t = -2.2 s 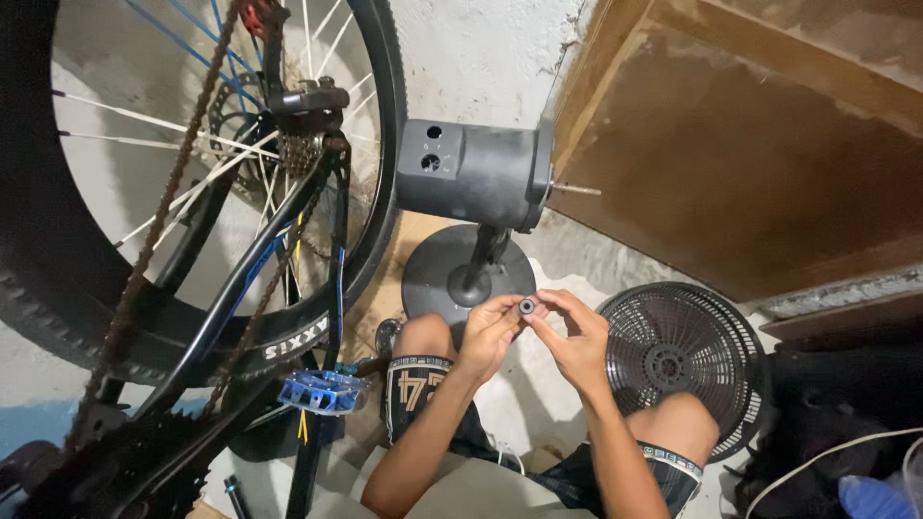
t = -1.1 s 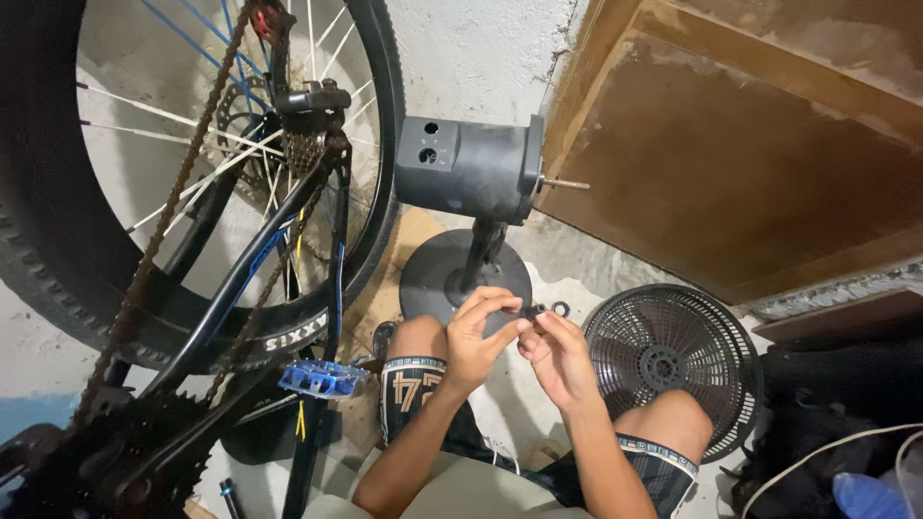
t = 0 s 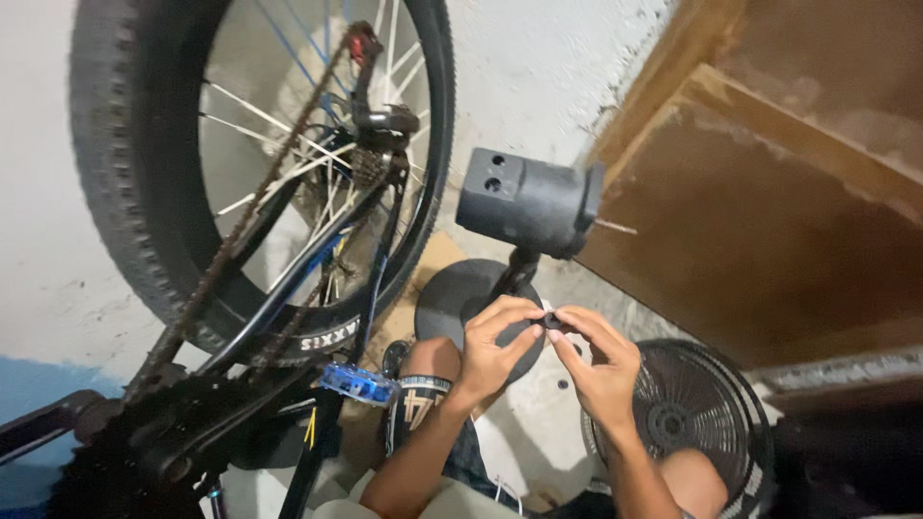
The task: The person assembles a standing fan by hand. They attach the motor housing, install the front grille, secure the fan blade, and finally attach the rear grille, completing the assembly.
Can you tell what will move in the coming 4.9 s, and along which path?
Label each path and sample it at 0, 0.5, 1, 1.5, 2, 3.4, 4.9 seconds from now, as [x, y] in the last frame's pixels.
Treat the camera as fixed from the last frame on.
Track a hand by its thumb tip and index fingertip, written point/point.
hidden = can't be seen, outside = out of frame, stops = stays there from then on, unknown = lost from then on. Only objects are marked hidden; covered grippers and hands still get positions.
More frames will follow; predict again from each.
small black oscillation knob: [551, 320] [586, 213] [560, 122] [511, 126] [513, 131] [521, 153] [499, 152]
black fan stand with motor housing: [529, 206] [529, 206] [539, 184] [539, 186] [539, 188] [547, 198] [524, 194]
left hand: [539, 328]/[539, 311] [493, 220]/[465, 188] [519, 182]/[476, 119] [518, 183]/[477, 119] [519, 181]/[478, 120] [519, 191]/[487, 130] [452, 158]/[479, 129]
right hand: [552, 335]/[559, 313] [583, 225]/[596, 203] [557, 127]/[562, 102] [507, 121]/[501, 103] [512, 130]/[499, 113] [518, 137]/[498, 134] [550, 207]/[595, 141]

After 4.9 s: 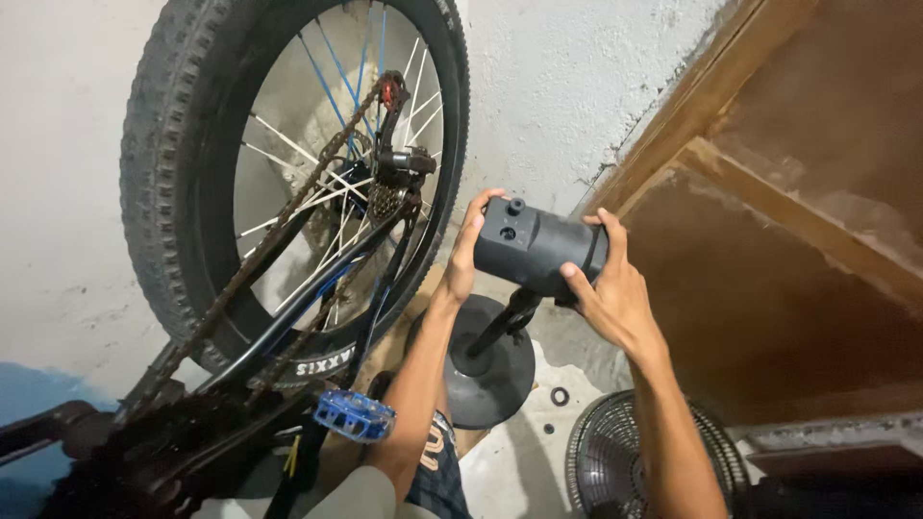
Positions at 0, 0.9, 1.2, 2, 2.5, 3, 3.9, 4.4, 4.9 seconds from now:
round black speed dial knob: [548, 428] [548, 428] [548, 428] [548, 428] [548, 428] [581, 447] [581, 431] [605, 449] [636, 444]
left hand: [477, 218]/[501, 193] [496, 243]/[498, 195] [497, 248]/[497, 196] [493, 301]/[478, 273] [551, 415]/[551, 408] [562, 447]/[566, 447] [571, 460]/[573, 450] [605, 443]/[613, 413] [657, 442]/[665, 422]
right hand: [565, 265]/[606, 208] [558, 316]/[592, 214] [559, 321]/[597, 207] [705, 382]/[722, 365] [597, 450]/[595, 444] [587, 452]/[594, 433] [588, 423]/[588, 416] [626, 454]/[610, 437] [659, 458]/[637, 436]

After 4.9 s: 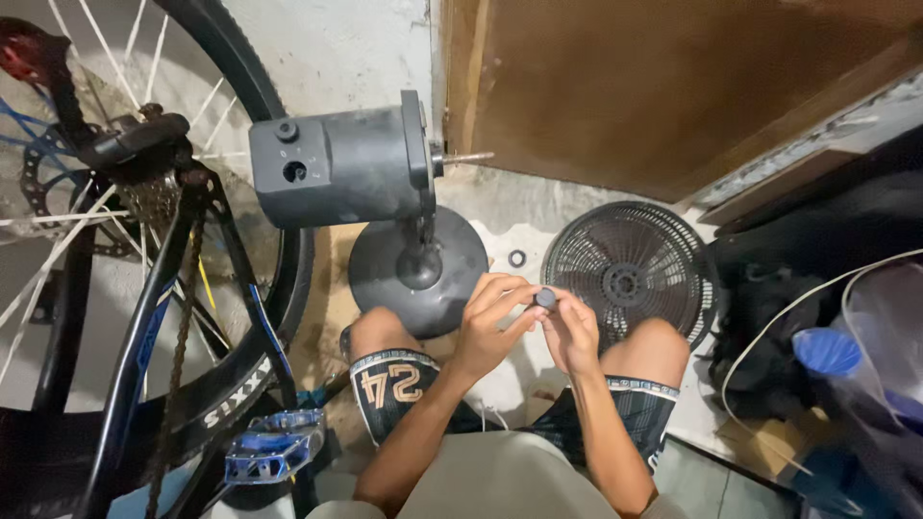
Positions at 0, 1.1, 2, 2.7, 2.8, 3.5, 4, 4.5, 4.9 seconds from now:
round black speed dial knob: [545, 298] [486, 298] [431, 305] [247, 240] [196, 197] [185, 132] [189, 136] [201, 134] [189, 137]
black fan stand with motor housing: [343, 167] [343, 167] [343, 167] [343, 167] [343, 167] [304, 130] stops
left hand: [538, 310]/[536, 288] [464, 309]/[486, 302] [411, 330]/[390, 299] [206, 274]/[174, 261] [143, 238]/[111, 226] [122, 172]/[73, 149] [115, 157]/[84, 133] [115, 157]/[90, 100] [143, 186]/[85, 136]
right hand: [566, 304]/[542, 291] [514, 329]/[514, 302] [452, 326]/[446, 304] [358, 297]/[349, 272] [321, 256]/[304, 218] [246, 194]/[207, 91] [239, 196]/[209, 95] stops

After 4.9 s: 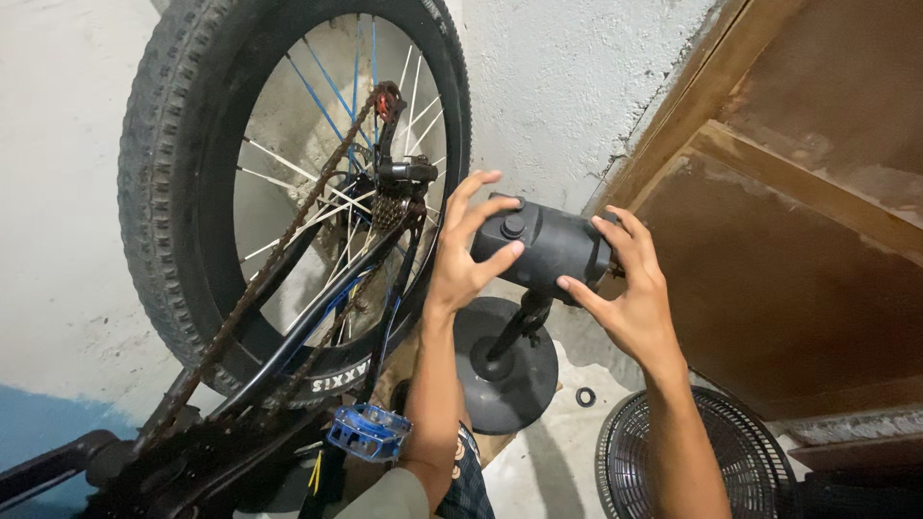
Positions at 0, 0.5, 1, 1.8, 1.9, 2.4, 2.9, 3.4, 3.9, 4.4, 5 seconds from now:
left hand: [517, 249]/[513, 209] [517, 242]/[516, 215] [497, 221]/[496, 192] [509, 238]/[508, 214] [508, 241]/[511, 221] [508, 234]/[517, 221] [506, 239]/[519, 225] [514, 239]/[520, 231] [510, 243]/[522, 218] [469, 297]/[471, 268] [578, 451]/[583, 435]
right hand: [563, 283]/[595, 220] [559, 283]/[593, 220] [560, 283]/[594, 221] [562, 285]/[596, 223] [560, 285]/[595, 221] [557, 287]/[591, 224] [557, 288]/[589, 229] [558, 288]/[590, 229] [559, 290]/[597, 224] [631, 361]/[677, 305] [649, 491]/[662, 476]

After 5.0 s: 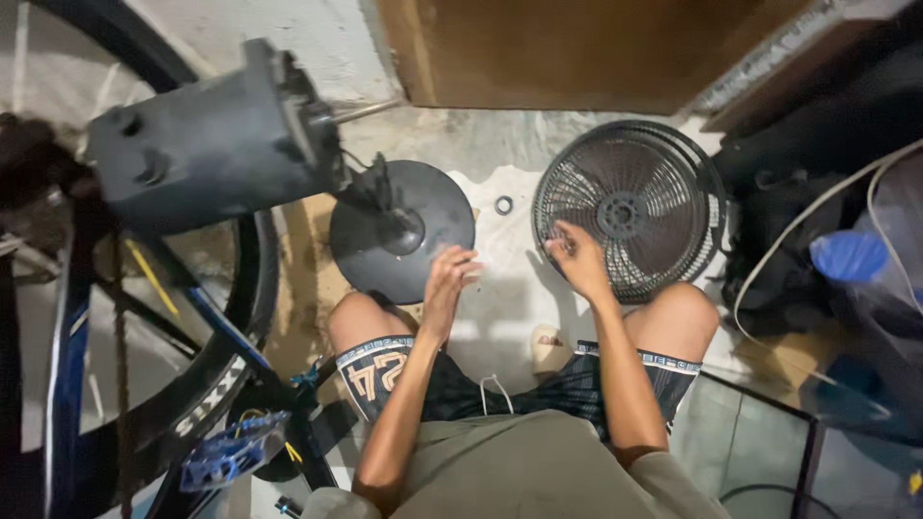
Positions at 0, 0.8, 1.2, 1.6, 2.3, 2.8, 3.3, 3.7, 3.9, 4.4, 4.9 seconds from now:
black rear fan grille: [622, 215] [619, 211] [617, 215] [613, 220] [578, 193] [560, 180] [533, 197] [493, 195] [489, 172] [472, 104] [453, 84]
left hand: [452, 269]/[458, 247] [473, 265]/[490, 256] [469, 271]/[482, 262] [476, 274]/[488, 265] [454, 271]/[457, 239] [423, 273]/[421, 234] [434, 358]/[376, 312] [450, 374]/[424, 357] [471, 338]/[442, 339] [473, 292]/[437, 266] [432, 271]/[421, 246]
right hand: [549, 245]/[557, 224] [579, 271]/[566, 292] [603, 267]/[594, 274] [600, 284]/[600, 280] [581, 334]/[588, 322] [586, 348]/[614, 334] [572, 337]/[596, 293] [716, 349]/[631, 239] [605, 285]/[608, 212] [583, 224]/[584, 174] [600, 172]/[597, 111]

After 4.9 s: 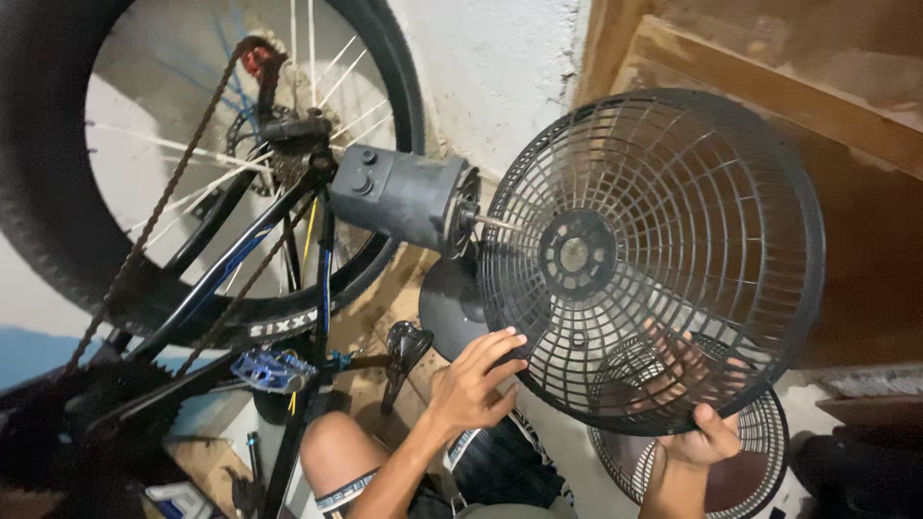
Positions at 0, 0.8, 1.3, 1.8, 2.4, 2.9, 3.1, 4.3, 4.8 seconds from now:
black fan stand with motor housing: [404, 198] [404, 198] [404, 198] [404, 198] [404, 198] [404, 198] [404, 198] [458, 158] [440, 184]
black rear fan grille: [613, 259] [503, 204] [477, 215] [451, 214] [458, 227] [452, 230] [445, 237] [467, 228] [434, 242]
left hand: [512, 385]/[520, 363] [467, 391]/[376, 277] [411, 378]/[335, 285] [390, 363]/[310, 277] [395, 357]/[315, 269] [393, 350]/[323, 259] [385, 356]/[322, 261] [336, 337]/[324, 225] [259, 341]/[272, 223]
right hand: [700, 403]/[722, 351] [479, 395]/[445, 371] [445, 410]/[417, 379] [505, 270]/[510, 237] [506, 241]/[502, 218] [516, 237]/[504, 235] [520, 258]/[514, 257] [450, 278]/[453, 273] [454, 274]/[457, 268]

